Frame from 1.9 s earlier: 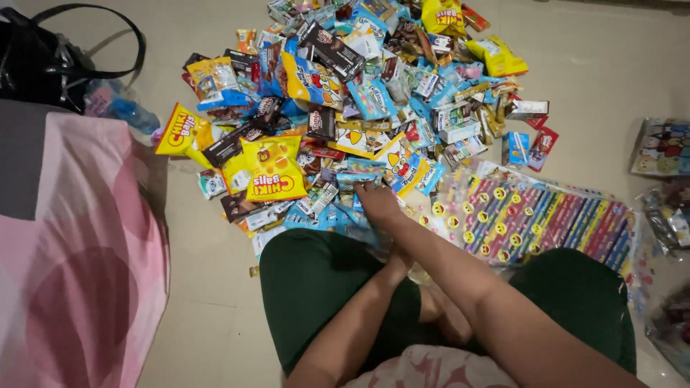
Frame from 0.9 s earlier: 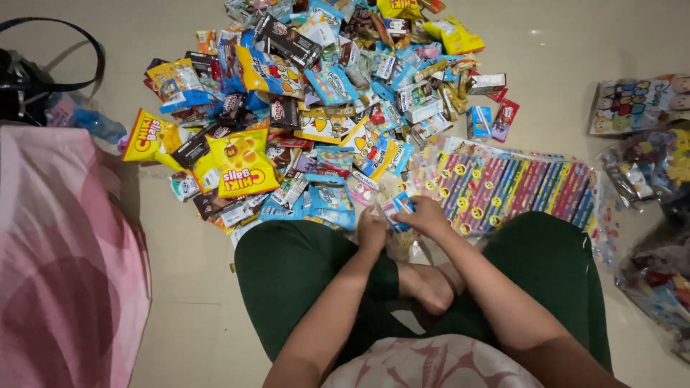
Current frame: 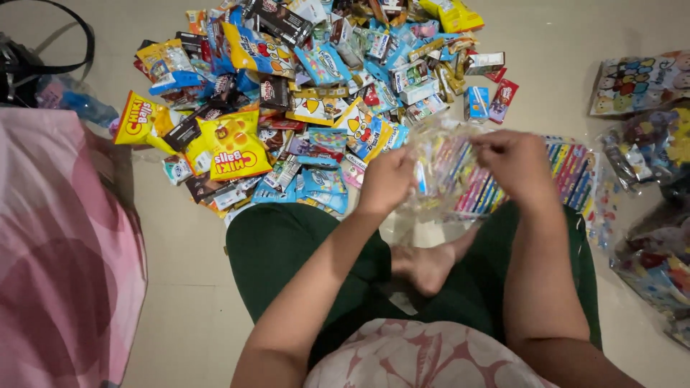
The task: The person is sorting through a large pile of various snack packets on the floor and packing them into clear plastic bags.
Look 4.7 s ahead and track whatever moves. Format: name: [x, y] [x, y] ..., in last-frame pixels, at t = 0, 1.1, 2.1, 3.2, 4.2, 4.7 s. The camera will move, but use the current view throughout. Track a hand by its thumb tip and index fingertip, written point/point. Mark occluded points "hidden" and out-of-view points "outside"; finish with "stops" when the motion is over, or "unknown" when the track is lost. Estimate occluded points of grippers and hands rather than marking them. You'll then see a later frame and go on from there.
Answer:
clear emoji-print plastic bag: [442, 172] [492, 178] [476, 177] [456, 169] [459, 177] [457, 182]
pink and blue milk carton: hidden [422, 188] hidden [427, 169] [428, 174] [433, 179]
left hand: [412, 157]/[420, 159] [355, 185]/[357, 182] [453, 153]/[457, 140] [358, 191]/[360, 198] [407, 141]/[403, 115] [337, 215]/[339, 179]
right hand: [479, 154]/[470, 141] [559, 136]/[524, 156] [485, 189]/[481, 131] [474, 187]/[463, 134] [480, 187]/[473, 133] [476, 189]/[467, 136]

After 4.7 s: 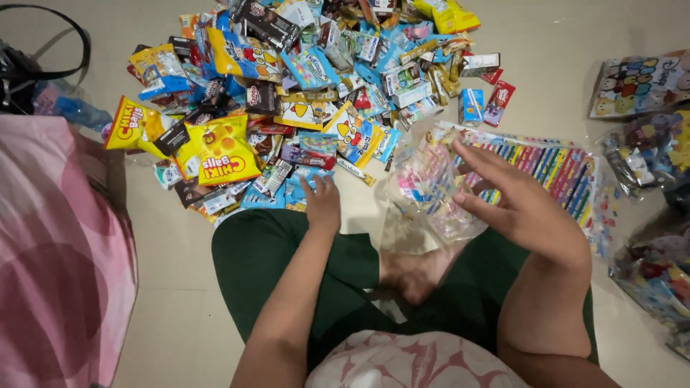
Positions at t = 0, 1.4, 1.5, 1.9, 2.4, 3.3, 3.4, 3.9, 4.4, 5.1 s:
clear emoji-print plastic bag: [440, 192] [448, 191] [446, 190] [440, 184] [430, 175] [431, 177] [431, 178] [437, 210] [449, 211] [448, 201]
light blue snack packet: [310, 181] [440, 167] [436, 167] [419, 171] [399, 175] [408, 175] [408, 177] hidden hidden hidden
yellow Chiki Balls bag: [223, 151] [223, 151] [223, 151] [223, 151] [226, 148] [233, 156] [247, 151] [379, 146] [393, 202] [404, 221]
left hand: [331, 219]/[333, 183] [442, 187]/[425, 183] [440, 186]/[419, 186] [428, 178]/[403, 152] [226, 162]/[220, 174] [234, 171]/[240, 180] [245, 169]/[249, 174] [338, 193]/[322, 157] [387, 232]/[352, 154] [400, 250]/[395, 183]
right hand: [459, 200]/[450, 144] [477, 173]/[471, 129] [473, 177]/[467, 129] [472, 180]/[469, 131] [467, 183]/[462, 128] [465, 182]/[446, 148] [465, 180]/[447, 143] [467, 195]/[462, 131] [460, 203]/[454, 145] [456, 204]/[449, 144]

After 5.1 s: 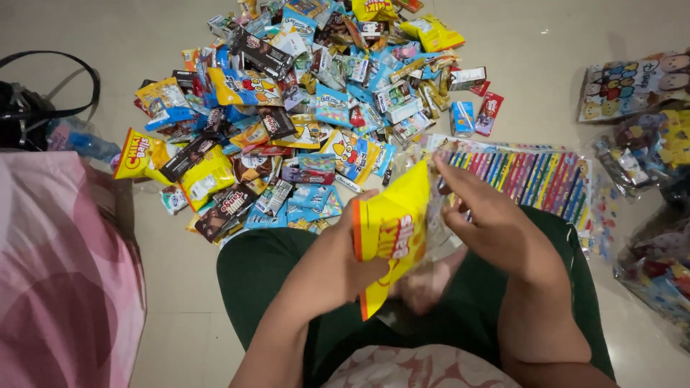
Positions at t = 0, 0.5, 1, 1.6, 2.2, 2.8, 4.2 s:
clear emoji-print plastic bag: [437, 210] [429, 205] [442, 185] [384, 208] [352, 189] [341, 195] [353, 197]
yellow Chiki Balls bag: [392, 232] [415, 192] [444, 186] [381, 232] [338, 223] [331, 211] [330, 211]
left hand: [391, 259]/[384, 196] [394, 232]/[412, 213] [416, 169]/[419, 183] [354, 213]/[346, 201] [320, 195]/[309, 192] [315, 229]/[301, 229] [312, 218]/[298, 226]
right hand: [445, 213]/[434, 156] [463, 200]/[444, 151] [458, 205]/[457, 176] [444, 195]/[442, 189] [437, 151]/[430, 124] [339, 191]/[332, 189] [404, 207]/[390, 171]

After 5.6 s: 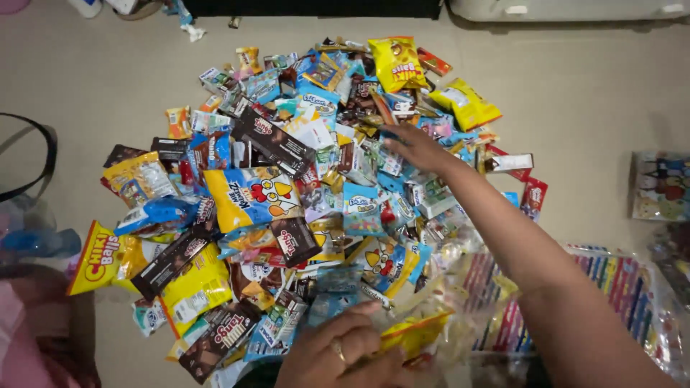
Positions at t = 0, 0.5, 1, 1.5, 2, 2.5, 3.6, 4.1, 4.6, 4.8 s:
clear emoji-print plastic bag: [447, 318] [435, 313] [446, 314] [451, 334] [442, 323] [446, 332] [416, 337] [462, 234] outside outside
yellow Chiki Balls bag: [415, 334] [411, 350] [416, 362] [420, 355] [416, 347] [428, 374] outside [483, 328] outside outside
long orange-red wafer packet: [384, 110] [444, 137] [508, 379] [415, 340] hidden hidden hidden hidden hidden hidden
left hand: [401, 365]/[402, 349] [396, 381]/[396, 376] outside/[410, 382] outside/[392, 357] [394, 383]/[393, 365] outside outside outside/[330, 383] [411, 371]/[392, 364] [417, 375]/[394, 381]
right hand: [387, 142]/[382, 126] [478, 163]/[476, 151] [585, 366]/[551, 320] [504, 189]/[498, 171] [448, 166]/[442, 156] [558, 257]/outside outside/[439, 334] [547, 320]/[522, 311] outside outside

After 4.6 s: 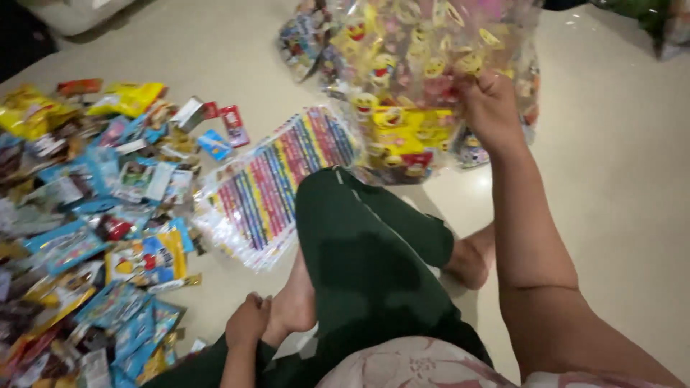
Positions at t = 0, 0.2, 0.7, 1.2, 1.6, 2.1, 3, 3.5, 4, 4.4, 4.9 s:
clear emoji-print plastic bag: [415, 86] [461, 104] [467, 138] stops
yellow Chiki Balls bag: [412, 130] [460, 144] [475, 141] [475, 141] hidden hidden hidden hidden hidden hidden hidden
clear rainbow-striped plastic bag: [278, 185] [278, 185] [278, 185] [278, 185] [295, 161] [281, 172] [258, 213] [246, 219] [253, 216] [256, 217] [254, 232]
left hand: [267, 298]/[260, 306] [268, 296]/[266, 315] [269, 298]/[269, 316] [306, 290]/[295, 277] [312, 284]/[300, 271] [290, 272]/[277, 263] [241, 272]/[237, 273] [240, 265]/[242, 268] [236, 277]/[236, 277] [234, 272]/[230, 272] [234, 275]/[233, 272]
right hand: [458, 77]/[444, 90] [496, 97]/[490, 114] [520, 107]/[567, 88] [254, 193]/[249, 167] [256, 211]/[250, 195] [247, 211]/[245, 204] [235, 276]/[223, 254] [243, 276]/[234, 268] [247, 236]/[248, 238] [136, 237]/[137, 228] [54, 223]/[50, 188]

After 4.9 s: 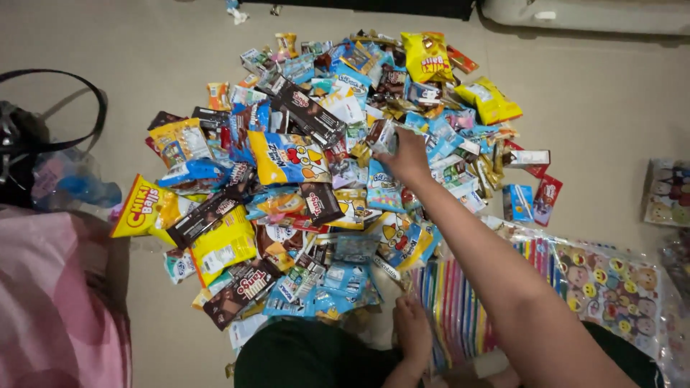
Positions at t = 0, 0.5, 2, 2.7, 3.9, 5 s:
clear rainbow-striped plastic bag: [474, 302] [497, 290] [493, 313] [561, 362] [536, 373] outside
brown and white milk carton: [382, 138] [457, 306] [458, 343] hidden outside hidden
light blue snack packet: [345, 279] [345, 279] [345, 279] [345, 279] [340, 276] outside
left hand: [414, 304]/[412, 298] [399, 286]/[407, 288] [425, 291]/[425, 275] [543, 344]/[541, 288] [370, 306]/[364, 287] outside
right hand: [375, 155]/[395, 128] [438, 294]/[434, 282] [490, 305]/[475, 293] [663, 317]/[621, 297] outside/[584, 372] outside/[596, 351]

